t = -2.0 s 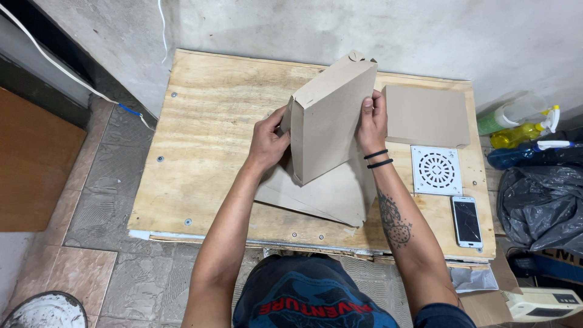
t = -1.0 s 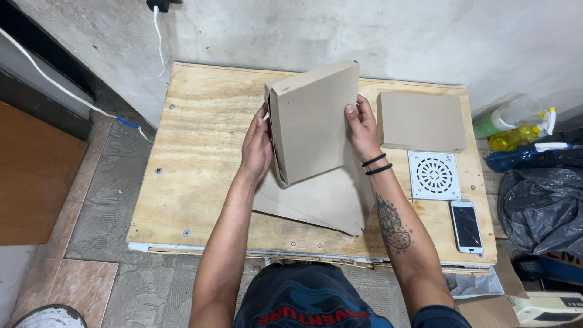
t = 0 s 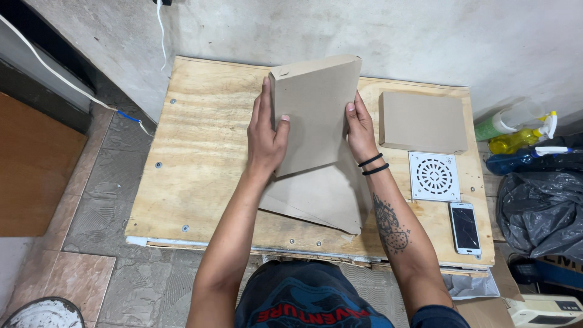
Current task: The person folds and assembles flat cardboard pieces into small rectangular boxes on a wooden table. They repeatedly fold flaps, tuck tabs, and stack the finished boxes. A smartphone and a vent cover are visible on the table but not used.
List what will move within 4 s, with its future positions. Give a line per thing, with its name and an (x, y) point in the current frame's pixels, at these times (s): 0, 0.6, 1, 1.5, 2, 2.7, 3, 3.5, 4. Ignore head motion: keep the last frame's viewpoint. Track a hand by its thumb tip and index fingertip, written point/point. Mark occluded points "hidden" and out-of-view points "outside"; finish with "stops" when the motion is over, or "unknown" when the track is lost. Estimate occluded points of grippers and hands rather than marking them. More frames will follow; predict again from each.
brown cardboard box: (312, 117) (293, 159) (280, 165) (284, 170) (280, 150) (279, 150) (281, 150) (274, 150) (277, 147)
left hand: (285, 118)/(266, 75) (251, 105)/(260, 92) (254, 98)/(280, 89) (260, 99)/(281, 95) (226, 97)/(240, 92) (254, 111)/(264, 105) (256, 115)/(266, 107) (253, 115)/(263, 105) (258, 111)/(268, 98)
right hand: (351, 101)/(353, 82) (301, 154)/(322, 102) (267, 188)/(270, 143) (273, 182)/(276, 133) (313, 196)/(325, 154) (309, 181)/(327, 158) (302, 194)/(321, 177) (298, 193)/(300, 187) (301, 193)/(305, 179)

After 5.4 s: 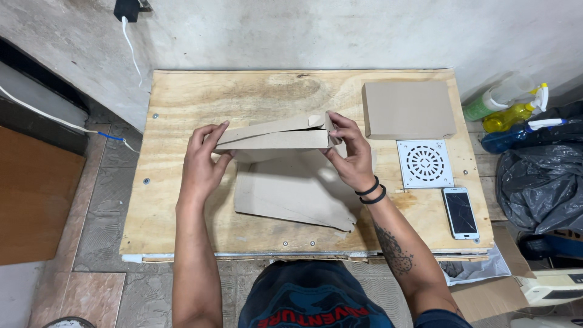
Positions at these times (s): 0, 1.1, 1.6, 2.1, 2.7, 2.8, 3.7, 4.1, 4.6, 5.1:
brown cardboard box: (275, 138) (276, 154) (274, 154) (278, 153) (277, 151) (276, 150) (278, 146) (274, 146) (275, 153) (257, 113)
left hand: (229, 154)/(226, 123) (278, 155)/(280, 132) (277, 149)/(275, 128) (277, 151)/(281, 124) (268, 151)/(285, 118) (265, 151)/(282, 118) (275, 148)/(286, 116) (275, 158)/(283, 117) (273, 164)/(278, 140) (285, 155)/(291, 148)
right hand: (321, 147)/(331, 135) (299, 170)/(292, 156) (293, 167)/(289, 149) (293, 167)/(284, 151) (285, 166)/(281, 155) (283, 165)/(279, 154) (282, 150)/(290, 142) (279, 152)/(294, 110) (311, 154)/(307, 134) (320, 150)/(326, 130)

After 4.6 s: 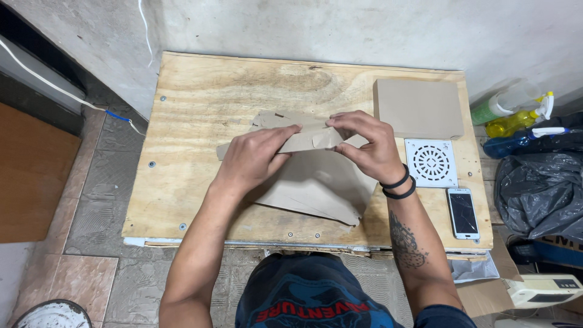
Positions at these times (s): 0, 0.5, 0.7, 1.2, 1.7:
brown cardboard box: (293, 141) (275, 100) (290, 107) (304, 118) (311, 146)
left hand: (290, 153)/(297, 129) (302, 145)/(309, 138) (301, 163)/(290, 129) (257, 128)/(250, 119) (270, 122)/(270, 115)
right hand: (330, 145)/(329, 124) (337, 142)/(340, 123) (338, 141)/(347, 120) (356, 130)/(359, 120) (362, 142)/(363, 134)

